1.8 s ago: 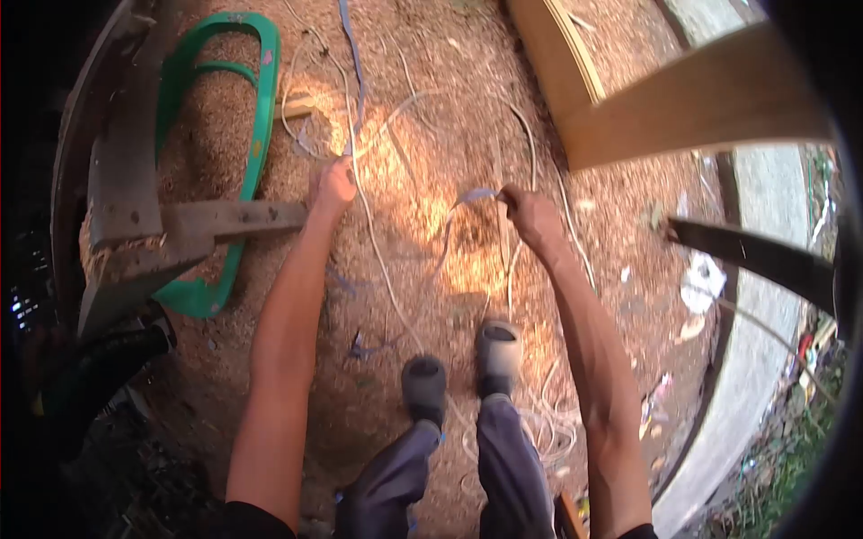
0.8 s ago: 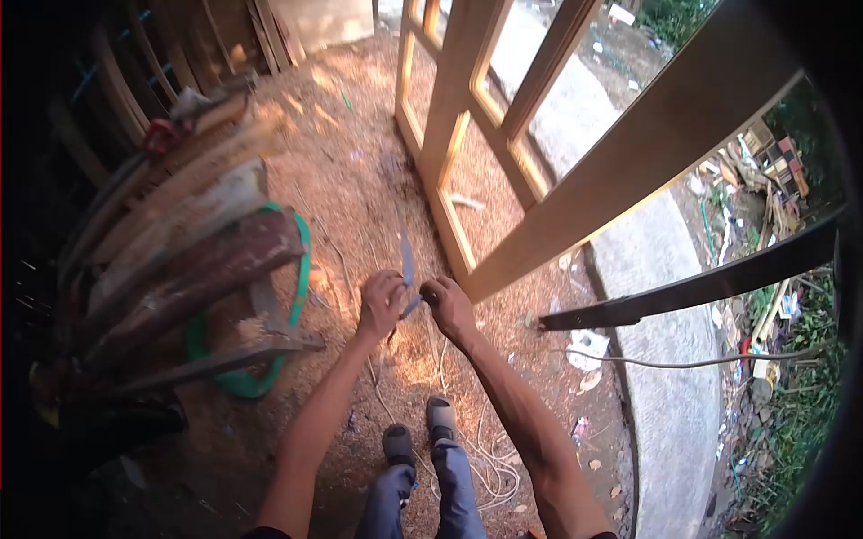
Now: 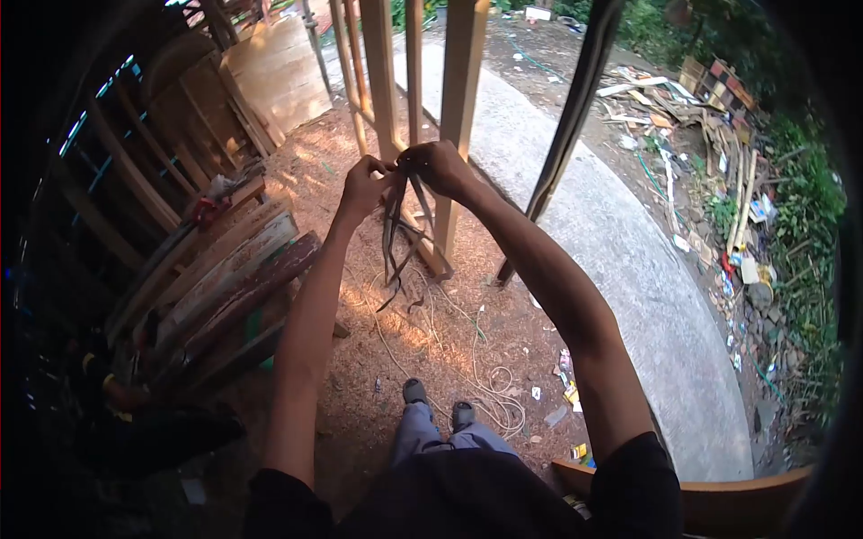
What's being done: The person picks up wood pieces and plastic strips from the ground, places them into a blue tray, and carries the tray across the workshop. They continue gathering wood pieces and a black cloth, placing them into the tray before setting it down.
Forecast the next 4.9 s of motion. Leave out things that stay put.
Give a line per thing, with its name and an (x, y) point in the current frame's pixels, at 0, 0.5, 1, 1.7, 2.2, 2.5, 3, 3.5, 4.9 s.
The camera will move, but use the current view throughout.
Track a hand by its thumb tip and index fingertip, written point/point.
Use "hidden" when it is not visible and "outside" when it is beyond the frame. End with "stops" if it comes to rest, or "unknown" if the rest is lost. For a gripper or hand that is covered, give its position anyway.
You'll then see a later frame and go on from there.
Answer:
bunch of grey-blue plastic strips: (402, 195) (487, 221) (554, 311) outside outside outside outside outside outside
left hand: (398, 174)/(390, 163) (487, 245)/(488, 246) (556, 275)/(546, 287) outside outside outside unknown
right hand: (402, 165)/(403, 163) (538, 172)/(535, 168) (563, 373)/(560, 374) outside outside outside outside outside (122, 532)/(122, 533)

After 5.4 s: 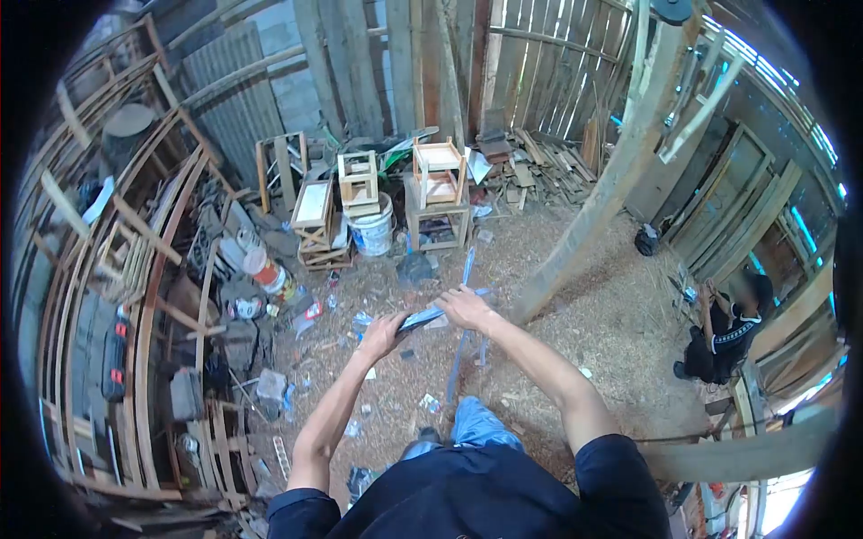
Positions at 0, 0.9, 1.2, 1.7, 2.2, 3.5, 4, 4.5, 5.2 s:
bunch of grey-blue plastic strips: (421, 318) (506, 148) (538, 140) (622, 198) (600, 282) (592, 300) stops
left hand: (408, 332)/(411, 314) (492, 148)/(499, 144) (526, 136)/(533, 134) (617, 188)/(624, 190) (604, 273)/(610, 278) (560, 192)/(560, 199) (544, 214)/(545, 215) (491, 245)/(492, 250) (493, 336)/(494, 340)
right hand: (449, 309)/(444, 305) (523, 147)/(521, 145) (551, 141)/(549, 138) (630, 201)/(632, 200) (599, 288)/(602, 291) (513, 162)/(501, 166) (492, 174)/(489, 176) (451, 208)/(451, 207) (361, 314)/(362, 316)

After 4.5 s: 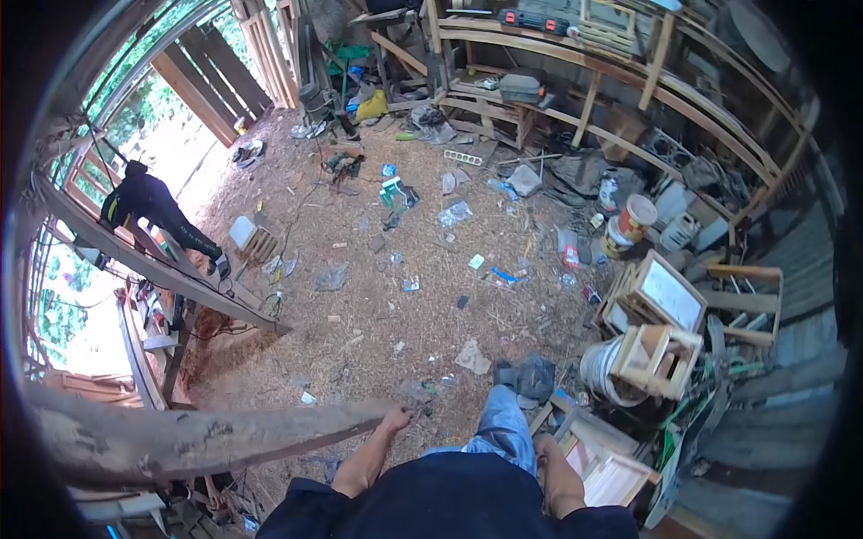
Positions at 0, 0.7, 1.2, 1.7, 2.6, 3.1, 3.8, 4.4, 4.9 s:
left hand: (415, 412)/(414, 411) (360, 330)/(361, 331) (299, 247)/(301, 249) (245, 204)/(247, 209) (206, 173)/(208, 176) (196, 167)/(197, 170) (211, 140)/(212, 141) (235, 150)/(237, 149) (247, 150)/(249, 149)
right hand: (528, 449)/(532, 450) (472, 239)/(472, 241) (360, 193)/(362, 193) (300, 151)/(302, 152) (246, 139)/(249, 140) (221, 128)/(225, 127) (223, 142)/(226, 143) (238, 165)/(240, 167) (246, 164)/(249, 165)

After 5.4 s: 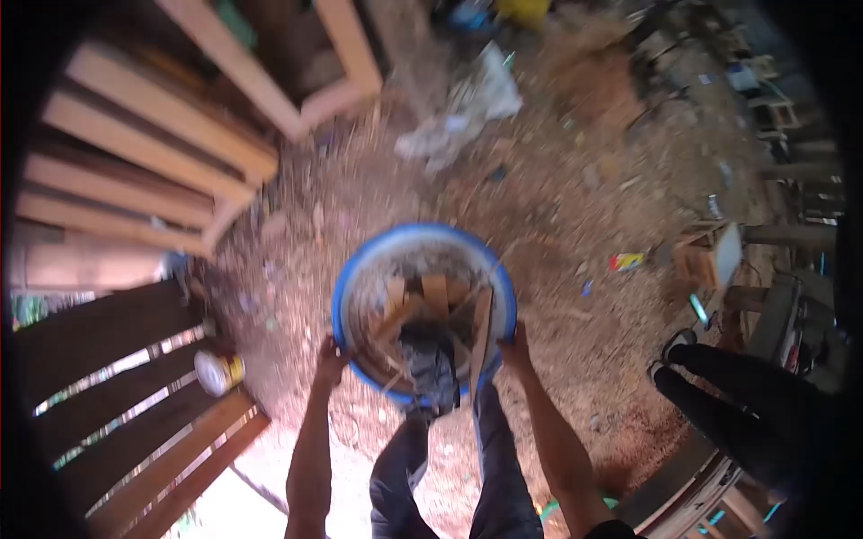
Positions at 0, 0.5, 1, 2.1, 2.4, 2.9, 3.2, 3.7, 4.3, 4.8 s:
round blue-rimmed tray: (423, 313) (653, 302) (776, 225) (799, 139) (799, 132) (800, 118) (799, 117) (807, 118) stops
crumpled black cloth: (430, 364) (651, 350) (789, 236) (807, 147) (807, 137) (806, 124) (805, 119) hidden hidden hidden
flat rectangular wooden board: (395, 327) (653, 369) (804, 217) (806, 123) (805, 119) hidden (802, 107) hidden hidden hidden
long narrow wooden slat: (481, 337) (680, 365) (782, 292) (809, 181) (809, 165) (809, 145) (806, 140) (814, 138) stops
left hand: (354, 352)/(341, 333) (515, 299)/(499, 238) (720, 159)/(699, 102) (782, 94)/(779, 83) (783, 95)/(779, 87) (786, 86)/(784, 81) (789, 90)/(788, 86) (797, 95)/(794, 89) unknown
right hand: (499, 339)/(509, 319) (714, 361)/(733, 334) (804, 299)/(814, 282) (812, 189)/(816, 191) (814, 171)/(815, 173) (813, 153)/(815, 155) (810, 148)/(811, 148) (817, 144)/(817, 144) stops

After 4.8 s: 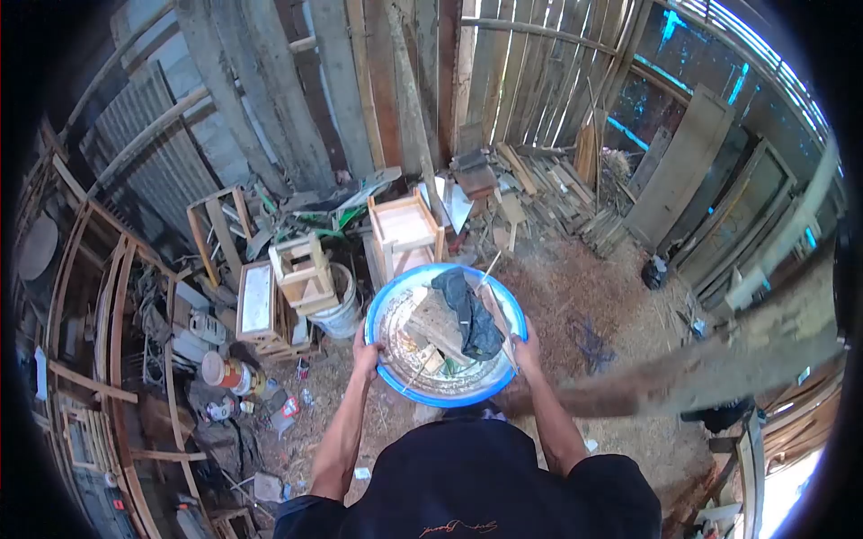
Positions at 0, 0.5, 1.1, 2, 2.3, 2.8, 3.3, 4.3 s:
round blue-rimmed tray: (445, 334) (530, 263) (580, 207) (625, 204) (621, 212) (601, 240) stops
crumpled black cloth: (469, 314) (554, 248) (595, 195) (632, 196) (629, 207) (608, 234) (617, 215) (626, 211)
flat rectangular wooden board: (437, 325) (528, 246) (579, 193) (625, 196) (620, 206) (601, 235) (612, 216) (612, 216)
long narrow wooden slat: (495, 313) (572, 256) (609, 201) (643, 198) (638, 208) (618, 236) (620, 213) hidden
left hand: (383, 348)/(369, 322) (480, 249)/(475, 230) (544, 189)/(539, 181) (606, 189)/(603, 190) (603, 196)/(600, 200) (585, 226)/(580, 231) (609, 219)/(604, 213) (624, 203)/(619, 204)
right hand: (515, 334)/(526, 317) (583, 277)/(593, 270) (622, 215)/(622, 211) (652, 205)/(650, 203) (646, 215)/(645, 211) (624, 242)/(626, 241) (621, 221)/(622, 214) (632, 204)/(628, 206)

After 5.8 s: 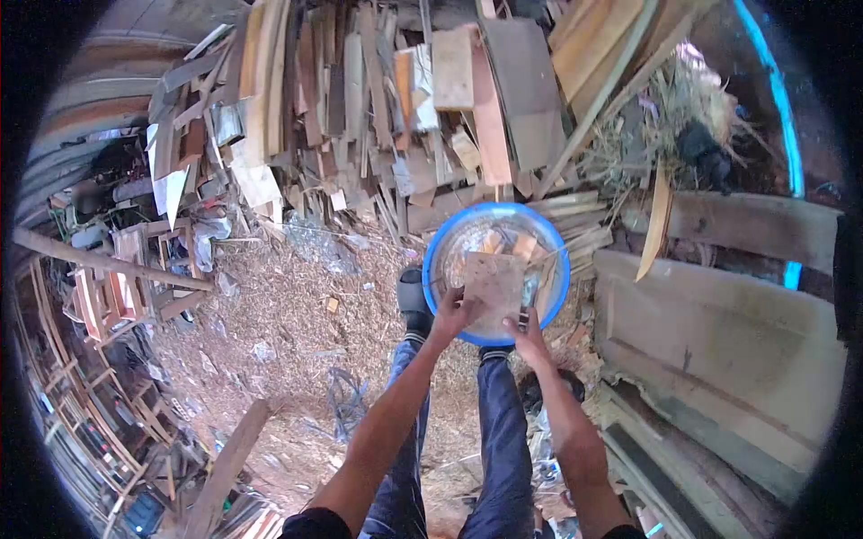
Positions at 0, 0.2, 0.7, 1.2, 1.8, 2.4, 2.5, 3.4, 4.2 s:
round blue-rimmed tray: (496, 274) (496, 274) (496, 274) (496, 274) (496, 274) (496, 280) (496, 288) (274, 288) (181, 135)
flat rectangular wooden board: (492, 292) (460, 254) (412, 77) (411, 90) (411, 90) (411, 90) (411, 90) (411, 90) hidden
long narrow wooden slat: hidden hidden hidden (542, 300) (524, 282) (525, 290) (524, 296) (282, 263) (166, 112)
left hand: (471, 296)/(465, 288) (443, 280)/(430, 254) (387, 118)/(382, 96) (462, 222)/(457, 200) (498, 274)/(484, 257) (437, 250)/(433, 235) (429, 256)/(428, 239) (184, 299)/(190, 278) (137, 180)/(143, 175)
right hand: (503, 322)/(518, 307) (479, 282)/(493, 268) (420, 121)/(432, 97) (531, 245)/(536, 239) (519, 291)/(533, 287) (551, 311)/(563, 305) (556, 316)/(567, 308) (371, 238)/(384, 195) (209, 39)/(227, 37)

